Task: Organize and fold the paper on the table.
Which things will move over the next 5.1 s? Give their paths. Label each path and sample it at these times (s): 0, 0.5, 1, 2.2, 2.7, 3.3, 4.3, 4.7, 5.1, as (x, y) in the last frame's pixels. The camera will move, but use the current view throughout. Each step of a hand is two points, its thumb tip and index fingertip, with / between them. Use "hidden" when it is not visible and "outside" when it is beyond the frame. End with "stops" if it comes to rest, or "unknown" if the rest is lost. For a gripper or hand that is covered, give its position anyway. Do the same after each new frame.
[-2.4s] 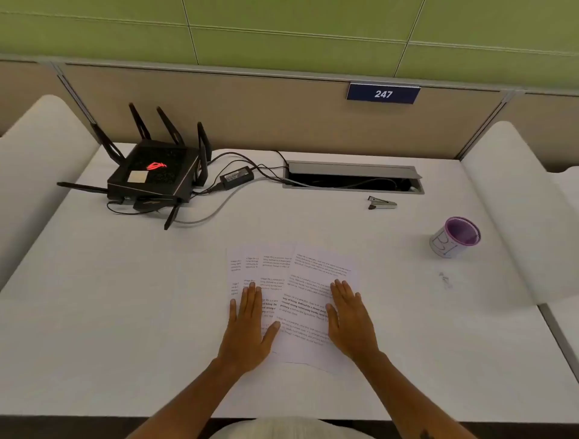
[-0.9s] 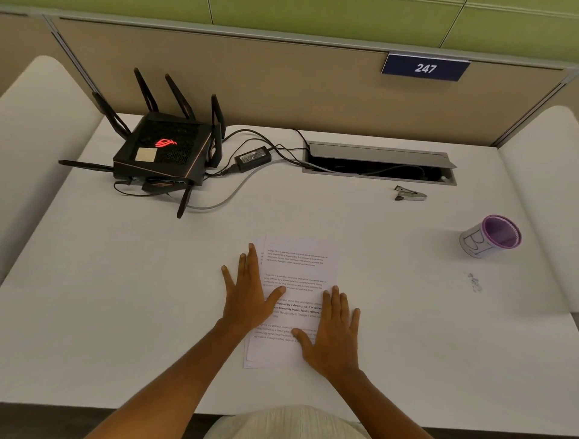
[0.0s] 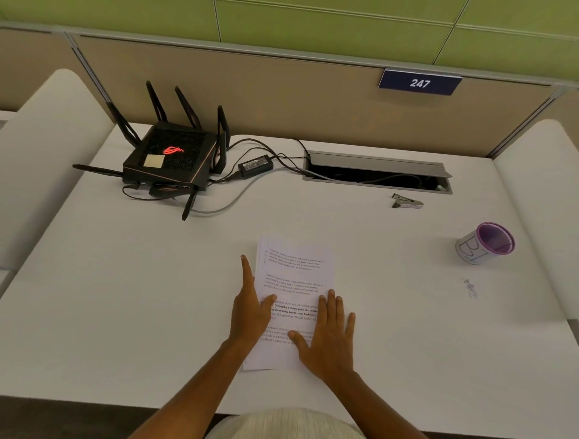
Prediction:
stack of printed paper sheets: (291, 301) (305, 299) (316, 293) (324, 290) (294, 291) (318, 300) (322, 271) (317, 281) (316, 282)
left hand: (277, 294)/(245, 256) (279, 293)/(267, 272) (287, 291)/(281, 272) (293, 290)/(293, 286) (281, 308)/(273, 292) (264, 299)/(258, 287) (275, 277)/(268, 266) (271, 290)/(266, 279) (294, 314)/(280, 294)
right hand: (292, 330)/(324, 296) (324, 299)/(341, 279) (342, 297)/(347, 284) (349, 299)/(351, 287) (340, 325)/(340, 310) (368, 300)/(366, 294) (368, 279)/(367, 274) (370, 282)/(364, 276) (346, 289)/(346, 278)

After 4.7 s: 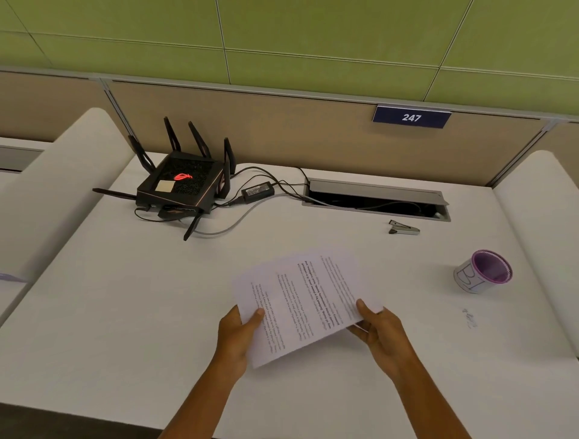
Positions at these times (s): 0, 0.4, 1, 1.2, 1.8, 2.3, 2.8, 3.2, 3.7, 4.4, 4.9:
stack of printed paper sheets: (305, 302) (304, 303) (308, 291) (312, 274) (310, 281) (282, 283) (299, 299) (309, 302) (311, 296) (315, 321) (317, 339)
left hand: (261, 309)/(256, 299) (281, 334)/(269, 314) (280, 288)/(276, 276) (279, 275)/(276, 262) (282, 290)/(277, 280) (265, 298)/(260, 288) (242, 300)/(242, 291) (260, 298)/(257, 289) (265, 297)/(267, 288) (268, 327)/(267, 312) (296, 293)/(302, 290)
right hand: (358, 305)/(353, 299) (334, 312)/(335, 301) (344, 294)/(339, 287) (349, 285)/(345, 276) (342, 297)/(338, 288) (336, 312)/(334, 302) (346, 312)/(347, 303) (360, 296)/(357, 290) (356, 301)/(358, 294) (353, 285)/(353, 278) (328, 290)/(330, 285)

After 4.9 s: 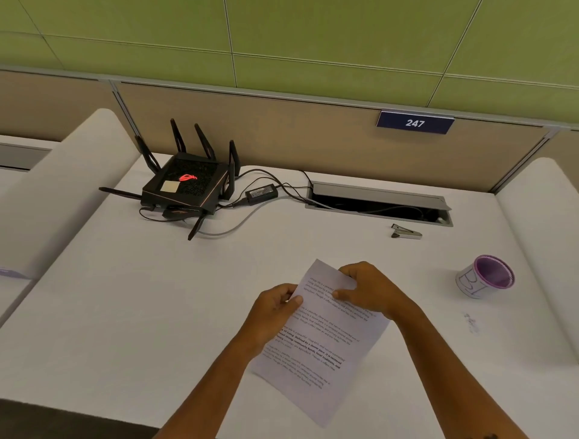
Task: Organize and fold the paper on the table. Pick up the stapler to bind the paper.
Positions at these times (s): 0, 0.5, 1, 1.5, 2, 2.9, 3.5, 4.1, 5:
stack of printed paper sheets: (319, 340) (323, 339) (318, 322) (316, 316) (312, 321) (295, 355) (284, 366) (278, 368) (287, 366)
small silver stapler: (406, 233) (406, 233) (406, 233) (399, 230) (373, 239) (310, 286) (308, 293) (304, 297) (305, 297)
left hand: (300, 294)/(305, 291) (306, 278)/(312, 282) (297, 277)/(304, 278) (294, 276)/(301, 278) (290, 280)/(297, 282) (290, 295)/(295, 300) (287, 299)/(291, 301) (296, 302)/(300, 291) (295, 301)/(301, 285)
right hand: (332, 291)/(333, 286) (332, 290)/(332, 282) (387, 247)/(394, 235) (393, 238)/(396, 225) (365, 243)/(365, 232) (302, 297)/(297, 280) (299, 304)/(297, 290) stops

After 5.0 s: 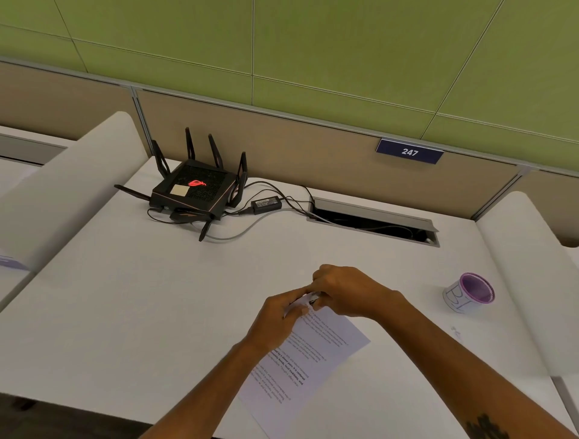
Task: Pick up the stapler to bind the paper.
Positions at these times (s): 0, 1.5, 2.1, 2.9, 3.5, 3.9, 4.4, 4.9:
stack of printed paper sheets: (297, 360) (316, 308) (305, 304) (294, 293) (289, 266) (284, 253) stops
small silver stapler: (314, 298) (353, 303) (359, 308) (351, 308) (333, 275) (322, 260) (320, 260) (337, 263)
left hand: (306, 300)/(311, 286) (323, 323)/(308, 282) (281, 303)/(283, 287) (265, 286)/(264, 272) (262, 262)/(263, 253) (255, 251)/(259, 242) (257, 252)/(255, 239) (271, 263)/(258, 242)
right hand: (310, 300)/(308, 293) (327, 295)/(338, 312) (333, 295)/(335, 291) (331, 300)/(334, 296) (321, 272)/(321, 273) (311, 258)/(312, 260) (311, 258)/(316, 259) (332, 266)/(334, 262)

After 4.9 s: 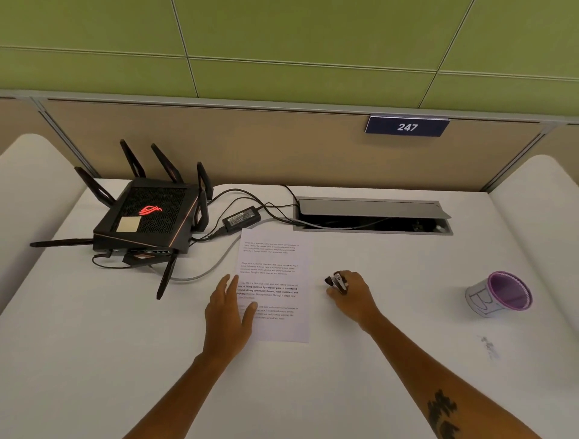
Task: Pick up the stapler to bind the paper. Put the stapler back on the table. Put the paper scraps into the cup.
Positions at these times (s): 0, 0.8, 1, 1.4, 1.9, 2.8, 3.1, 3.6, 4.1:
small silver stapler: (337, 282) (396, 247) stops
left hand: (256, 303)/(236, 278) (304, 331)/(281, 303) (317, 328)/(293, 300) (345, 326)/(321, 295) (405, 352)/(380, 315) (450, 387)/(412, 343) stops
right hand: (331, 291)/(333, 283) (402, 256)/(399, 250) (400, 255)/(394, 243) (394, 271)/(403, 243) (431, 346)/(438, 313) (480, 361)/(507, 343) (476, 357)/(499, 335) (481, 362)/(484, 334) (490, 358)/(485, 340)

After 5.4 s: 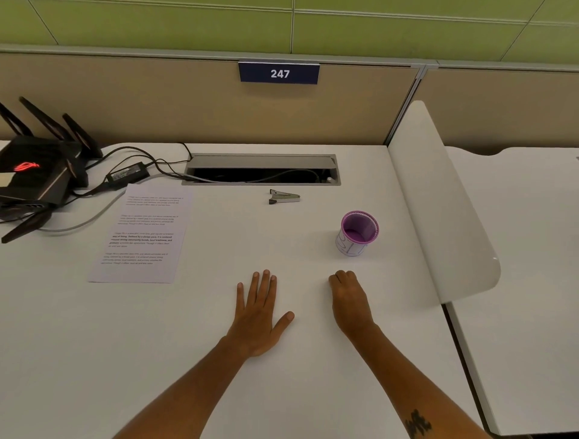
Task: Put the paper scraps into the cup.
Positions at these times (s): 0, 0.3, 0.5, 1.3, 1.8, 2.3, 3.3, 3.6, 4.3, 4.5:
small paper scraps: (337, 280) (352, 275) (360, 264) (364, 225) (364, 225) hidden hidden hidden hidden hidden
right hand: (343, 297)/(335, 289) (350, 280)/(346, 272) (357, 268)/(357, 261) (366, 226)/(365, 222) (366, 227)/(365, 221) (354, 272)/(356, 268) (320, 293)/(344, 271) (336, 295)/(345, 280) (331, 283)/(333, 282) (333, 282)/(332, 282)

